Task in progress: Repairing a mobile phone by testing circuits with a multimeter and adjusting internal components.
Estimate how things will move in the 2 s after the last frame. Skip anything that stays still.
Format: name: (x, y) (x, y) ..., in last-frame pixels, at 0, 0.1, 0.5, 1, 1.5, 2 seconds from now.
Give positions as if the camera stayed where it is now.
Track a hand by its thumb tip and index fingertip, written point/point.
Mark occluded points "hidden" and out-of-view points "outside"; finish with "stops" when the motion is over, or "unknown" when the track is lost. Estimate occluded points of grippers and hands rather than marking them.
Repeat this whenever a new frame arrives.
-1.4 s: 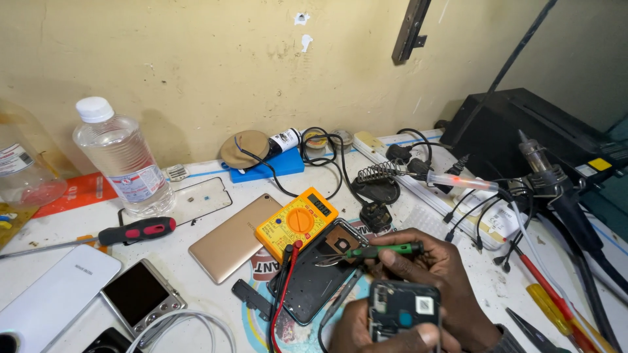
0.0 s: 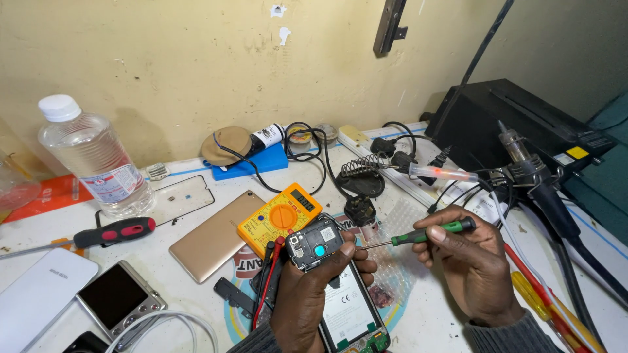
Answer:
green and black precision screwdriver: (420, 235) (420, 235) (421, 238) (418, 239) (419, 239) (425, 251)
right hand: (434, 230)/(419, 226) (433, 230)/(419, 226) (433, 233)/(421, 228) (430, 235)/(418, 228) (432, 234)/(421, 228) (430, 246)/(426, 240)

